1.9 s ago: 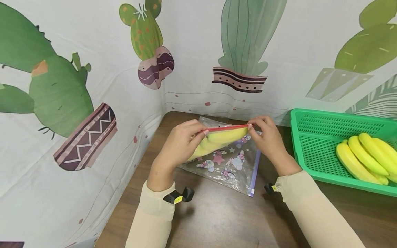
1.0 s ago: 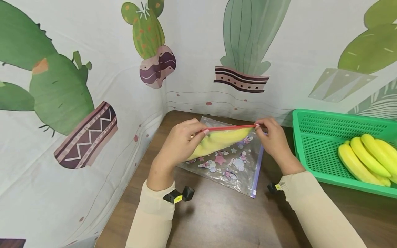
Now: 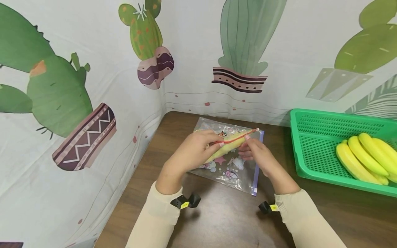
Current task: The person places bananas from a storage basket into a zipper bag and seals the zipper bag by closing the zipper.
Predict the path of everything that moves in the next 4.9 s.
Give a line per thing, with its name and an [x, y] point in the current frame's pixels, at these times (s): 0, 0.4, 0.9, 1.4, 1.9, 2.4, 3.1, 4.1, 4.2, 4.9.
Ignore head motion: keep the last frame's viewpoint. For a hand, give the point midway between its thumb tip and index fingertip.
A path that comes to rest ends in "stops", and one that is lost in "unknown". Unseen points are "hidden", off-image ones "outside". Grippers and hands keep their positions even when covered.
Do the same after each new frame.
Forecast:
red-zipper bag of bananas: [223, 147] [217, 142] [218, 153] [218, 155] [218, 156] [218, 156] [217, 156] [199, 145] [196, 145] [186, 139]
left hand: [225, 145] [233, 157] [211, 140] [190, 138] [188, 142] [186, 146] [186, 143] [166, 135] [164, 135] [157, 131]
right hand: [246, 142] [242, 146] [246, 152] [249, 155] [250, 156] [251, 156] [252, 153] [231, 140] [229, 139] [216, 133]

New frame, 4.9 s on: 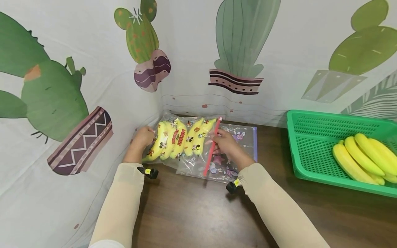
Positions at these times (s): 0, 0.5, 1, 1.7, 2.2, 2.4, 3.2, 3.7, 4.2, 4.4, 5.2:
clear purple-zipper bag: [223, 162] [223, 162] [223, 162] [223, 162] [223, 162] [223, 162] [223, 162] [228, 159] [233, 161] [234, 161] [236, 164]
left hand: [154, 133] [153, 133] [155, 130] [173, 127] [188, 133] [194, 134] [219, 141] [228, 145] [236, 147] [236, 147] [236, 141]
right hand: [213, 134] [213, 135] [218, 136] [234, 135] [241, 139] [246, 140] [259, 145] [257, 149] [253, 148] [251, 148] [240, 148]

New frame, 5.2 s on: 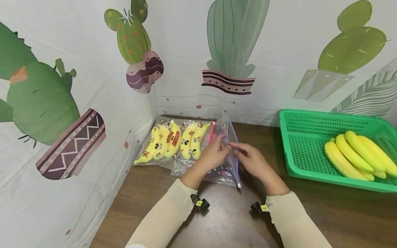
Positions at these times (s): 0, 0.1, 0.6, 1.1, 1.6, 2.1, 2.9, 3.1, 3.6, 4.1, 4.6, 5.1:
clear purple-zipper bag: [226, 161] [226, 161] [227, 162] [230, 155] [230, 147] [231, 144] [230, 147] [230, 148] [231, 150] [231, 152] stops
left hand: [230, 141] [229, 141] [232, 140] [230, 135] [219, 127] [207, 120] [217, 124] [221, 127] [218, 127] [225, 129] [223, 129] [230, 133]
right hand: [234, 148] [233, 147] [239, 141] [249, 136] [259, 131] [267, 129] [256, 136] [256, 140] [262, 139] [258, 135] [266, 136] [261, 134]

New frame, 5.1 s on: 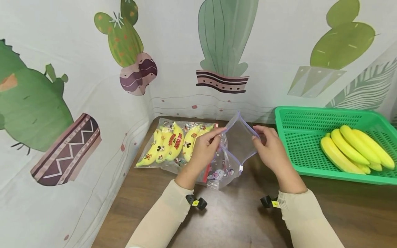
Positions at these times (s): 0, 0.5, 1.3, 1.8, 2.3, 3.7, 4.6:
yellow banana: [336, 156] [336, 156] [336, 156] [336, 156] [336, 156] [336, 156] [334, 148]
right hand: [256, 132] [260, 126] [275, 126] [285, 127] [294, 128] [318, 135] [331, 139]

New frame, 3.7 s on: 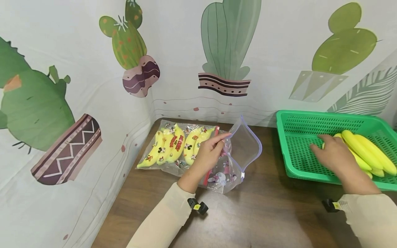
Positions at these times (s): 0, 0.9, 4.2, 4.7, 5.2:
yellow banana: [354, 170] [334, 153] hidden hidden [327, 151]
right hand: [320, 139] [332, 143] unknown

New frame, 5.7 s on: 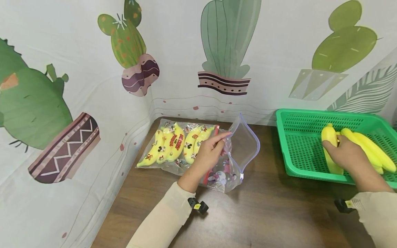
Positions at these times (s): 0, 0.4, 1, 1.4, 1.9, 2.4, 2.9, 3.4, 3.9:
yellow banana: [330, 148] [330, 146] [329, 141] [328, 139] [322, 137] [317, 134] [312, 132] [307, 130] [299, 130]
right hand: [336, 140] [337, 134] [335, 129] [334, 125] [328, 123] [324, 121] [314, 121] [309, 123] [299, 123]

